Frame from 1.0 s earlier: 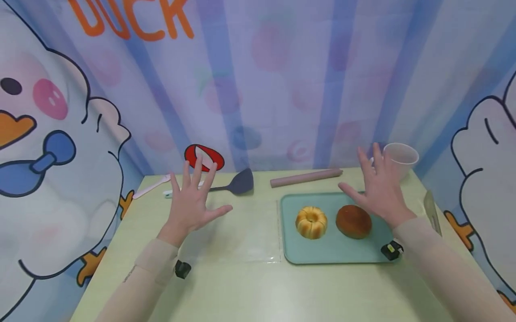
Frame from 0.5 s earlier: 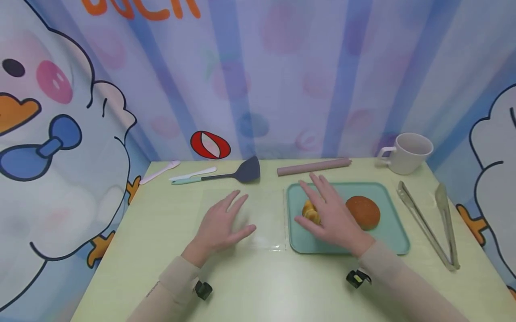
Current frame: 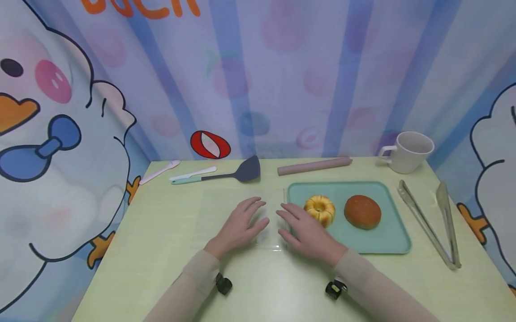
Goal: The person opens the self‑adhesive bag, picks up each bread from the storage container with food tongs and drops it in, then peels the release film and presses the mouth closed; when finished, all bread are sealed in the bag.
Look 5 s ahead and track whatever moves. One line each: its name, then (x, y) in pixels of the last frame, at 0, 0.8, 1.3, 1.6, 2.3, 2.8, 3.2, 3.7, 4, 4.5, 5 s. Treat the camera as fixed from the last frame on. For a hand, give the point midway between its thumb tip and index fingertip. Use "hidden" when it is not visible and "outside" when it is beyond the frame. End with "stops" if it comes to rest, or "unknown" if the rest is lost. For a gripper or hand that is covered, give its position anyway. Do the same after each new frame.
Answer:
left hand: (266, 207) (270, 211) (270, 210) (269, 210) (266, 207) (264, 209) (263, 206) (257, 202) stops
right hand: (275, 217) (275, 220) (273, 220) (273, 221) (276, 221) (274, 222) (271, 222) (271, 223) (271, 223) (280, 213) (324, 201)

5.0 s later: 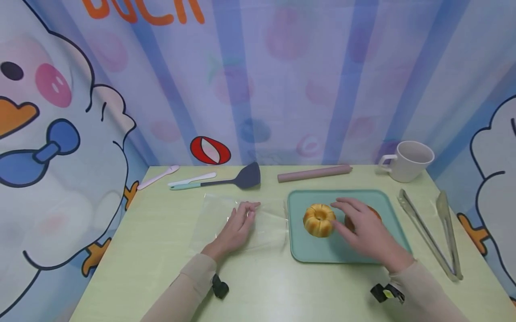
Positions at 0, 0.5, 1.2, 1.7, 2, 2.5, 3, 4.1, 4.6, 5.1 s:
metal food tongs: (439, 235) (439, 235) (436, 233) (433, 230) (435, 228) (429, 223) (397, 229) (387, 234) (388, 234) (390, 230)
right hand: (325, 209) (380, 205) (420, 214) (417, 224) (422, 216) (415, 215) (387, 222) (377, 227) (380, 229) (382, 226)

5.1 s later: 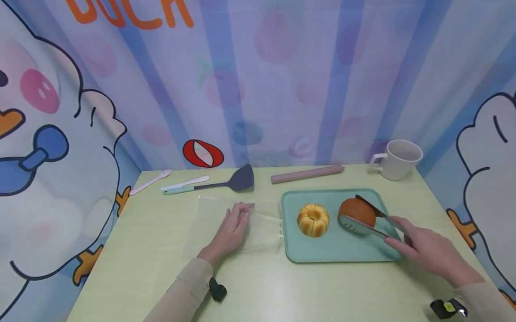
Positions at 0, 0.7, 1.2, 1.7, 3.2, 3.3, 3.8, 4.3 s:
metal food tongs: (381, 227) (351, 210) (310, 218) (301, 220) (289, 221) (288, 220) (282, 219) (276, 219)
round brown bun: (357, 216) (324, 200) (286, 214) (277, 220) (266, 224) (265, 223) (259, 223) (254, 222)
right hand: (374, 224) (347, 210) (311, 215) (302, 216) (288, 218) (287, 218) (282, 217) (275, 217)

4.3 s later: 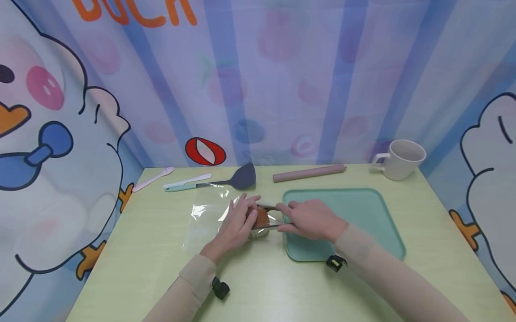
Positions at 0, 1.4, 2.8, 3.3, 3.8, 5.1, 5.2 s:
metal food tongs: (277, 217) (272, 220) (273, 223) (285, 222) (310, 218) (349, 226) (348, 226)
round brown bun: (256, 220) (251, 221) (246, 224) stops
left hand: (256, 207) (257, 208) (253, 207) (251, 207) (248, 206) stops
right hand: (276, 215) (274, 222) (271, 224) (283, 221) (308, 217) (348, 225) (347, 225)

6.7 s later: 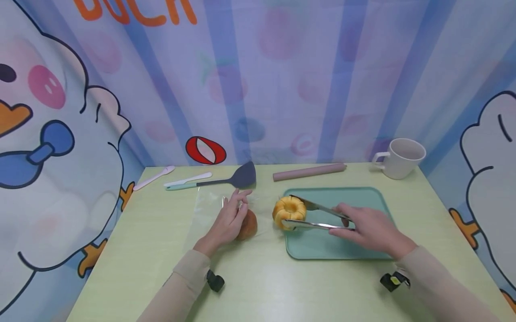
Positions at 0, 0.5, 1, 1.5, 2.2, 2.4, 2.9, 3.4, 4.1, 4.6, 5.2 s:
metal food tongs: (323, 217) (312, 218) (307, 216) (300, 219) (296, 219) (295, 220) (294, 222) (292, 224) (305, 222) (331, 208) (390, 202)
yellow fluted ring cake: (289, 213) (279, 217) (275, 217) (270, 219) stops
right hand: (326, 219) (314, 219) (309, 218) (302, 221) (300, 222) (299, 223) (299, 225) (294, 225) (304, 223) (329, 209) (384, 201)

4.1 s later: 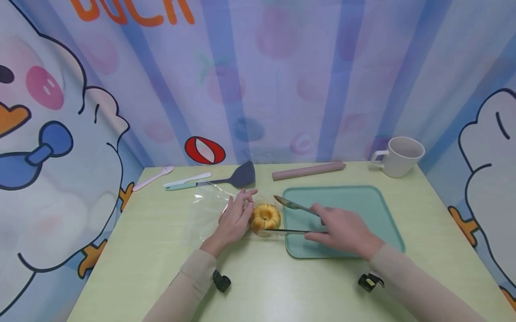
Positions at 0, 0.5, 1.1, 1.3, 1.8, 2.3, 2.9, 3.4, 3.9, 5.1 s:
metal food tongs: (305, 221) (330, 207) (389, 200) (409, 203) (424, 216) (430, 223) (429, 224) stops
right hand: (304, 222) (329, 208) (383, 199) (400, 204) (415, 215) (421, 220) (409, 210) (343, 207) (297, 222) (266, 228)

